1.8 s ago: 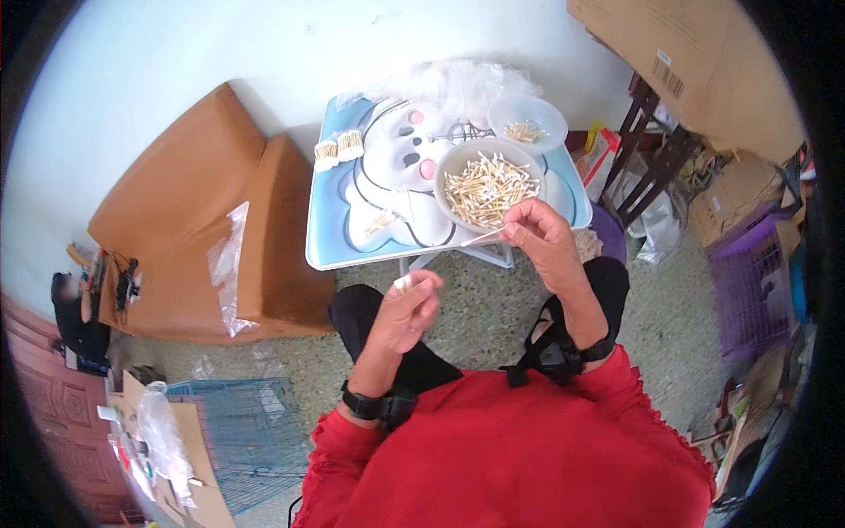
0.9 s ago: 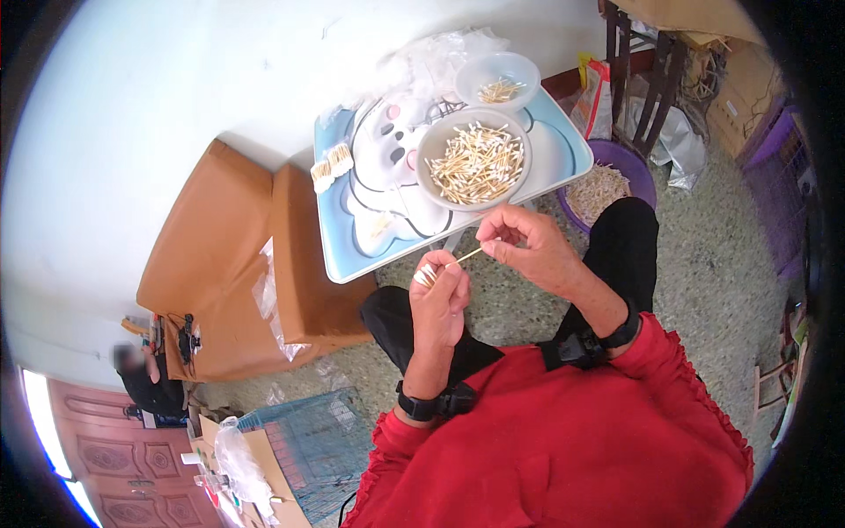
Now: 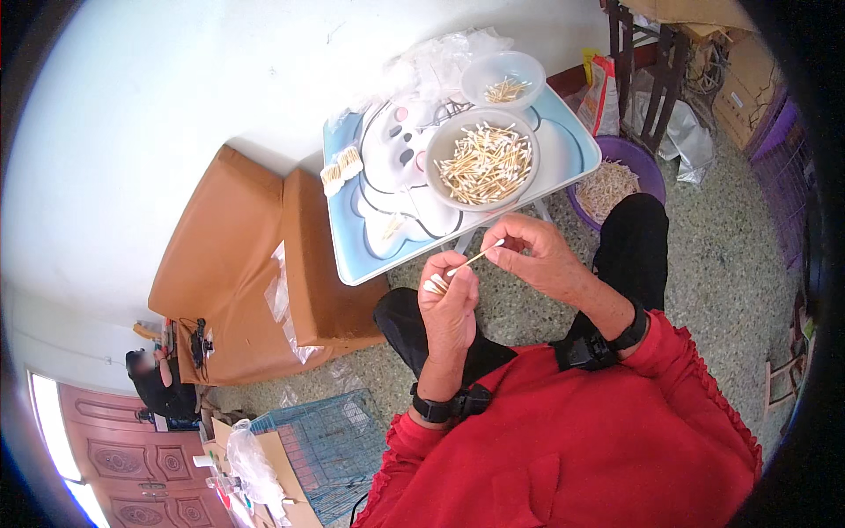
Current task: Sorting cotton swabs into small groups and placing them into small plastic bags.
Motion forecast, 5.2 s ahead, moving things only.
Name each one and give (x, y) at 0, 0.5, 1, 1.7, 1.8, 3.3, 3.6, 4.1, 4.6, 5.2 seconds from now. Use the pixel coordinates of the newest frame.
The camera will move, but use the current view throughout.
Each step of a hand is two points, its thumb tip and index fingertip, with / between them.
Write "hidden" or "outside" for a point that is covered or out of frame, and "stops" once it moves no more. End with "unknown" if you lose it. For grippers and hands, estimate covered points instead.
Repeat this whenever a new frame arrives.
bunch of cotton swabs: (438, 286) (436, 288) (438, 288) (452, 280) (458, 278) (430, 275) (437, 272) (434, 239) (430, 244) (433, 254)
left hand: (463, 264)/(458, 261) (460, 264)/(454, 264) (462, 266)/(456, 265) (477, 265)/(476, 264) (481, 265)/(482, 264) (441, 266)/(456, 264) (455, 260)/(466, 259) (453, 222)/(458, 220) (460, 227)/(458, 225) (458, 231)/(458, 233)
right hand: (492, 254)/(493, 251) (489, 258)/(490, 253) (488, 257)/(489, 250) (492, 246)/(489, 230) (493, 245)/(490, 230) (501, 168)/(502, 169) (501, 163)/(503, 161) (493, 189)/(495, 185) (483, 223)/(486, 216) (474, 226)/(473, 219)

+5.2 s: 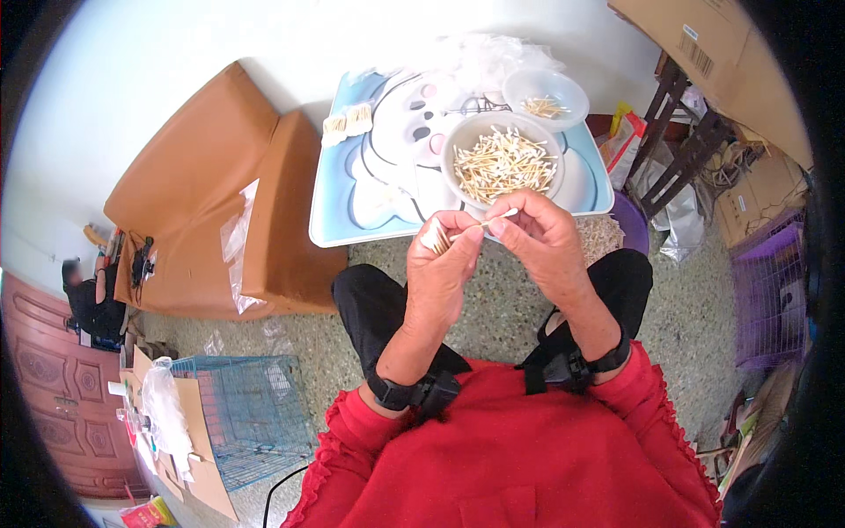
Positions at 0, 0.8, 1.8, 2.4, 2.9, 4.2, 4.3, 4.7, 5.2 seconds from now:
bunch of cotton swabs: (438, 240) (427, 250) (425, 260) (451, 257) (454, 257) (447, 244) (444, 246) (441, 253) (434, 263)
wooden cotton swab: (485, 223) (474, 228) (470, 239) (485, 242) hidden hidden hidden hidden hidden
wooden cotton swab: hidden hidden hidden hidden hidden (506, 161) (496, 186) (488, 224) (483, 241)
left hand: (474, 225)/(471, 227) (464, 234)/(458, 228) (462, 245)/(453, 239) (479, 253)/(477, 253) (470, 251)/(488, 249) (475, 236)/(482, 234) (473, 238)/(481, 236) (472, 240)/(484, 249) (469, 247)/(465, 245)
right hand: (494, 226)/(494, 218) (487, 231)/(482, 224) (491, 239)/(486, 235) (493, 232)/(496, 218) (479, 244)/(475, 233) (508, 152)/(506, 134) (499, 174)/(497, 153) (489, 222)/(487, 194) (491, 245)/(490, 230)

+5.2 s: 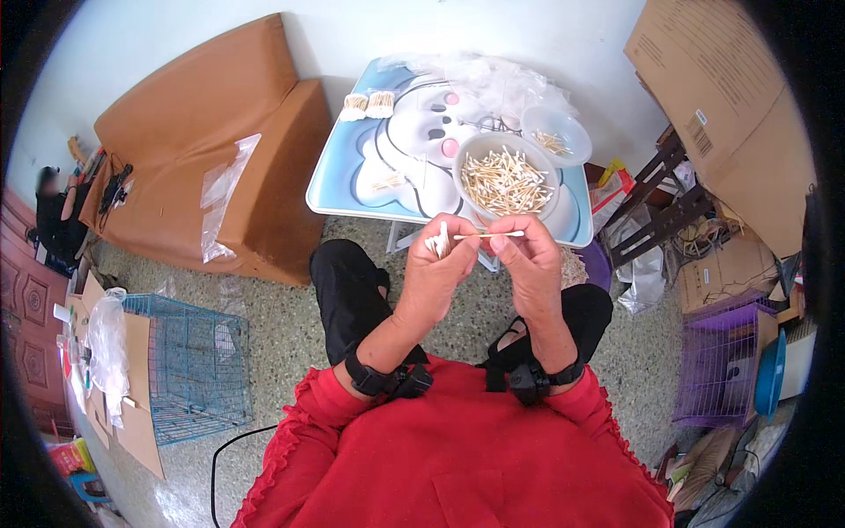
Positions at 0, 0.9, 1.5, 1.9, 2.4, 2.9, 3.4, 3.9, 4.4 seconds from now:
bunch of cotton swabs: (440, 244) (441, 253) (456, 262) (467, 263) (467, 267) (469, 266) (473, 260) (473, 272) (472, 278)
wooden cotton swab: (488, 235) (484, 244) (483, 254) hidden hidden hidden hidden hidden hidden
left hand: (475, 237)/(471, 234) (478, 249)/(472, 242) (488, 261)/(482, 255) (494, 259)/(494, 254) (494, 266)/(500, 254) (489, 266)/(496, 278) (484, 263)/(499, 270) (493, 268)/(500, 290) (493, 275)/(503, 297)
right hand: (494, 240)/(496, 227) (499, 247)/(500, 239) (497, 244)/(499, 234) (485, 255)/(487, 245) (488, 257)/(487, 249) (491, 256)/(487, 249) (502, 250)/(487, 242) (490, 259)/(480, 246) (484, 272)/(477, 266)

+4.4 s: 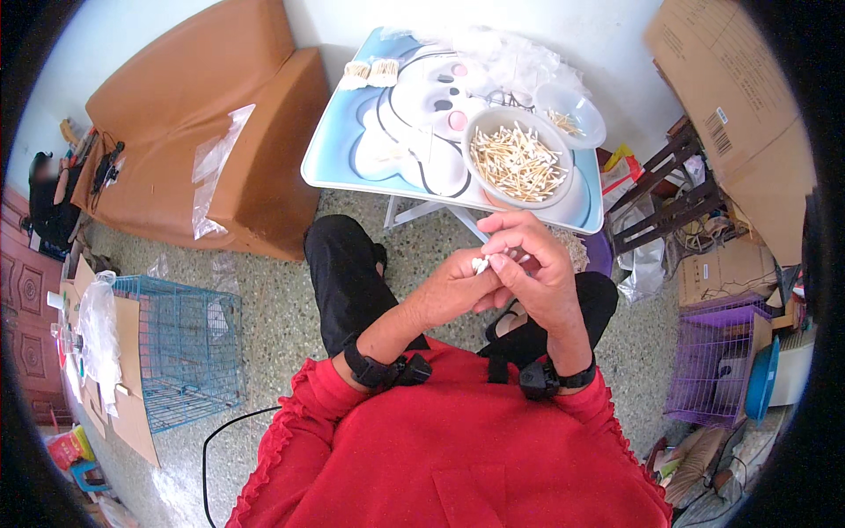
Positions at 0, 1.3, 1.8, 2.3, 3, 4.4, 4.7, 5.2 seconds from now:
bunch of cotton swabs: (483, 264) (485, 265) (486, 264) (490, 256) (489, 255) (481, 260) (470, 257) (455, 253)
left hand: (506, 262)/(514, 285) (508, 265)/(515, 281) (491, 280)/(505, 280) (493, 273)/(507, 274) (492, 268)/(504, 272) (501, 268)/(516, 270) (499, 295)/(511, 272) (459, 263)/(456, 246)
right hand: (497, 259)/(489, 252) (498, 259)/(495, 255) (499, 250)/(493, 248) (522, 234)/(508, 223) (513, 239)/(511, 230) (499, 253)/(493, 237) (465, 273)/(465, 222) (453, 263)/(465, 245)

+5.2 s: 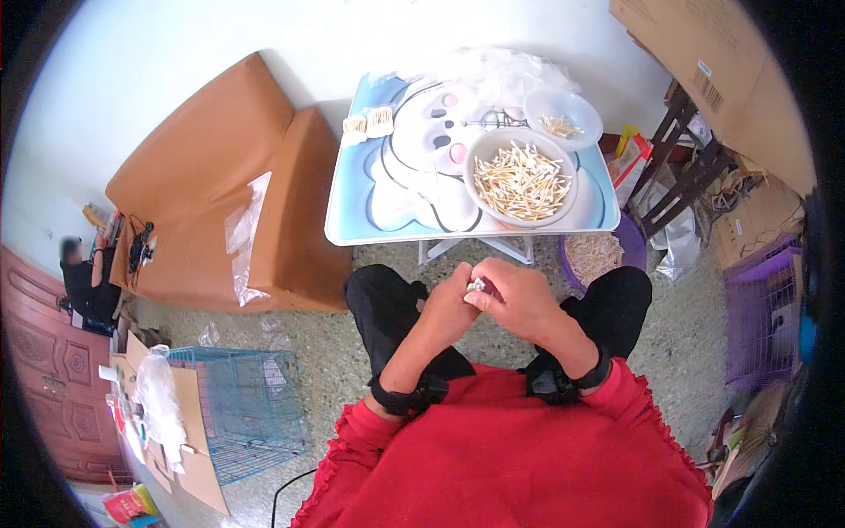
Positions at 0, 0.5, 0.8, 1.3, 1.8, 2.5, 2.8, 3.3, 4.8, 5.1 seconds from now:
bunch of cotton swabs: (477, 285) (471, 276) (471, 269) (499, 253) (514, 253) (486, 266) (484, 268) (489, 268) (424, 227) hidden
small clear plastic bag with swabs: (400, 205) (400, 205) (400, 205) (400, 205) (406, 208) (414, 213) (419, 213) (416, 219) (414, 231) (417, 240)
left hand: (484, 293)/(478, 277) (459, 269)/(467, 278) (452, 256)/(457, 265) (437, 196)/(412, 185) (418, 193)/(408, 194) (418, 197)/(419, 203) (423, 199)/(420, 206) (419, 205)/(416, 208) (405, 222)/(403, 214) (410, 224)/(411, 216)
right hand: (475, 297)/(483, 277) (488, 263)/(492, 267) (484, 262)/(487, 265) (518, 246)/(517, 251) (529, 250)/(529, 253) (502, 262)/(502, 263) (501, 264)/(501, 265) (505, 263)/(506, 263) (436, 223)/(443, 218) (430, 228)/(434, 219)

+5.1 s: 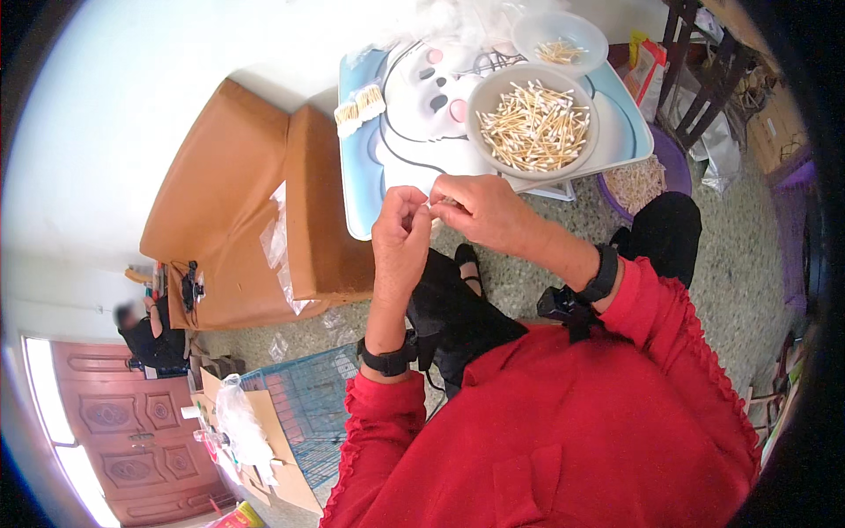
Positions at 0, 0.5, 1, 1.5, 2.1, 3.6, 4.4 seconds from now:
small clear plastic bag with swabs: (434, 223) (456, 231) (465, 239) (470, 261) (464, 267) (445, 279) (453, 284)
left hand: (423, 208)/(421, 200) (433, 213)/(427, 196) (443, 219)/(439, 201) (433, 238)/(436, 230) (456, 241)/(480, 243) (423, 262)/(428, 252) (416, 262)/(411, 257)
right hand: (443, 209)/(445, 197) (476, 216)/(457, 194) (489, 232)/(469, 213) (483, 257)/(482, 247) (462, 280)/(444, 255) (482, 294)/(456, 264) (477, 310)/(456, 282)

